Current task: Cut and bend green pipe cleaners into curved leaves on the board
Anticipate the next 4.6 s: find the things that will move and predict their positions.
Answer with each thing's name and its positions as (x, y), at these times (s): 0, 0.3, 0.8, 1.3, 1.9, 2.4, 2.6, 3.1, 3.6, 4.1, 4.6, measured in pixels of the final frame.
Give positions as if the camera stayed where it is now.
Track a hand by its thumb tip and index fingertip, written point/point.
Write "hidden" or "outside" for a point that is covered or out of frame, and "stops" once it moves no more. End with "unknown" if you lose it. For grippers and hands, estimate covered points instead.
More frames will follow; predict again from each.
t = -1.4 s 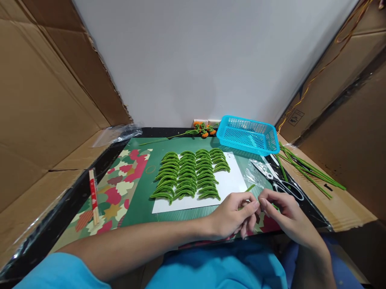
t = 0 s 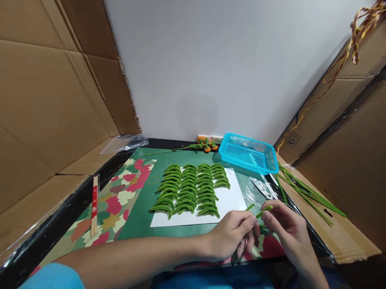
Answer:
green pipe cleaner piece: (263, 212) (258, 211) (256, 220) (259, 220) (272, 215) (261, 213) (267, 212) (259, 218) (255, 215) (253, 210) (255, 211)
left hand: (259, 216)/(257, 236) (258, 217)/(255, 239) (254, 211)/(255, 245) (261, 223)/(256, 237) (259, 217)/(257, 230) (257, 214)/(256, 227) (256, 214)/(255, 231) (265, 226)/(256, 214) (256, 212)/(251, 216) (254, 208)/(250, 215) (254, 208)/(247, 217)
right hand: (263, 212)/(262, 213) (254, 214)/(250, 217) (259, 213)/(243, 206) (254, 214)/(245, 211) (263, 209)/(258, 207) (259, 208)/(246, 201) (267, 207)/(256, 196) (264, 214)/(256, 211) (258, 220)/(255, 221) (258, 218)/(258, 225) (258, 217)/(261, 225)

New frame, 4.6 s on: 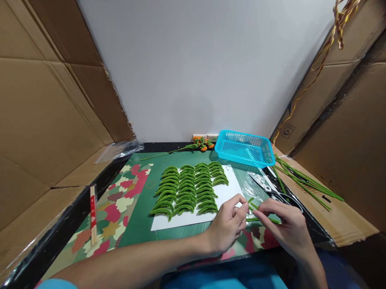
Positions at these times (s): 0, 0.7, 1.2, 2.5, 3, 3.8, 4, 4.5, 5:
green pipe cleaner piece: (253, 206) (252, 210) (251, 212) (250, 210) (251, 211) (251, 211) (252, 214) stops
left hand: (251, 203)/(246, 213) (252, 203)/(246, 217) (251, 203)/(244, 217) (253, 202)/(244, 215) (253, 204)/(244, 217) (251, 203)/(245, 217) (252, 204)/(244, 218) (253, 205)/(244, 218) (255, 207)/(246, 222)
right hand: (256, 211)/(260, 219) (254, 218)/(258, 222) (254, 215)/(256, 223) (254, 215)/(254, 218) (256, 216)/(258, 220) (257, 215)/(260, 220) (257, 217)/(260, 222) (258, 217)/(259, 222) (260, 219)/(261, 226)

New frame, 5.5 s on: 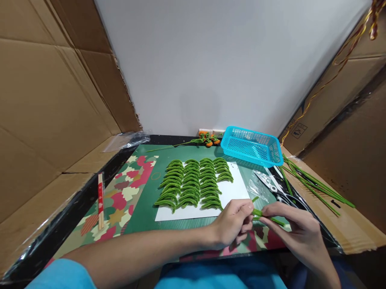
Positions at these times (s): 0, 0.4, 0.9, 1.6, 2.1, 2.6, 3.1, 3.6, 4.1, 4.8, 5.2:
green pipe cleaner piece: (257, 213) (258, 212) (258, 207) (259, 209) (257, 204) (255, 202) (262, 207) (257, 205) (258, 208) stops
left hand: (260, 203)/(250, 218) (258, 203)/(250, 216) (261, 207)/(256, 209) (263, 210)/(256, 217) (260, 206)/(253, 211) (260, 205)/(251, 204) (261, 205)/(257, 211) (260, 206)/(254, 209) (259, 208)/(251, 210) (261, 210)/(252, 212) (258, 207)/(253, 210)
right hand: (264, 219)/(265, 220) (264, 216)/(262, 214) (263, 213)/(255, 203) (264, 214)/(259, 210) (260, 209)/(255, 205) (260, 201)/(259, 201) (265, 210)/(261, 207) (263, 205)/(263, 212) (263, 211)/(261, 214) (262, 209)/(263, 217) (261, 216)/(259, 221)

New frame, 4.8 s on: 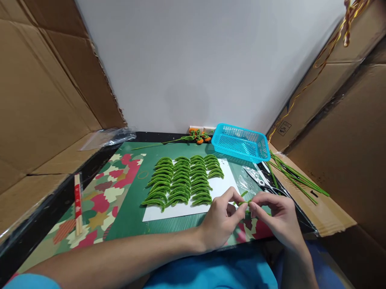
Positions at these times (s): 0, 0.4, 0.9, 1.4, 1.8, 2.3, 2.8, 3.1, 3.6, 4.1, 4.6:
green pipe cleaner piece: (247, 203) (246, 203) (245, 194) (249, 194) (248, 192) (253, 192) (249, 190) (255, 197) (252, 190) (253, 192) (249, 190)
left hand: (250, 203)/(241, 205) (247, 200)/(242, 204) (251, 191)/(240, 196) (256, 195)/(245, 199) (249, 211)/(242, 217) (248, 201)/(251, 205) (247, 202)/(250, 205) (260, 193)/(253, 205) (248, 204)/(248, 206) (257, 190)/(248, 202) (256, 189)/(247, 196)
right hand: (250, 202)/(251, 210) (249, 209)/(248, 213) (253, 200)/(248, 196) (254, 198)/(249, 195) (250, 196)/(248, 200) (255, 195)/(252, 213) (255, 191)/(256, 211) (257, 200)/(249, 213) (252, 192)/(252, 211) (254, 194)/(249, 204) (251, 194)/(247, 201)

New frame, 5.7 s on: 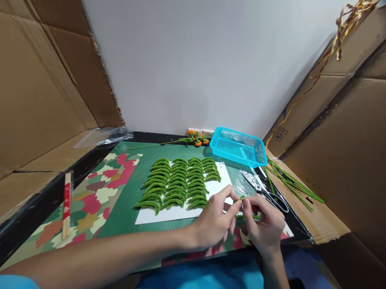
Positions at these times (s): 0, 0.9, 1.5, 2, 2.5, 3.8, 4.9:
green pipe cleaner piece: (242, 198) (240, 200) (242, 202) (242, 203) stops
left hand: (245, 199)/(238, 205) (244, 203)/(238, 219) (244, 206)/(239, 222) (244, 207)/(240, 223) (243, 211)/(240, 226) (245, 211)/(239, 228) (244, 213)/(239, 230)
right hand: (243, 201)/(243, 211) (244, 200)/(240, 196) (247, 198)/(247, 197) (263, 192)/(257, 187) (264, 193)/(265, 179) (249, 196)/(249, 195) (243, 200)/(242, 204)

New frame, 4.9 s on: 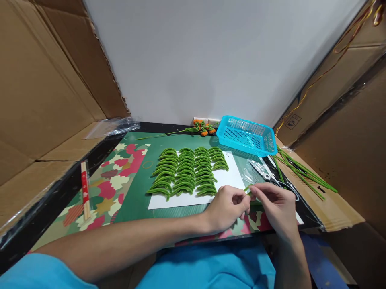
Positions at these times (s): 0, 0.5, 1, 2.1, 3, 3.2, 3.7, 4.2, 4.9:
right hand: (251, 188)/(250, 191) (285, 177)/(293, 164) (252, 189)/(250, 188) (251, 187)/(250, 189) (249, 191)/(247, 193) (252, 190)/(250, 192) (251, 192)/(248, 191) (251, 195)/(247, 193) (254, 196)/(254, 191)

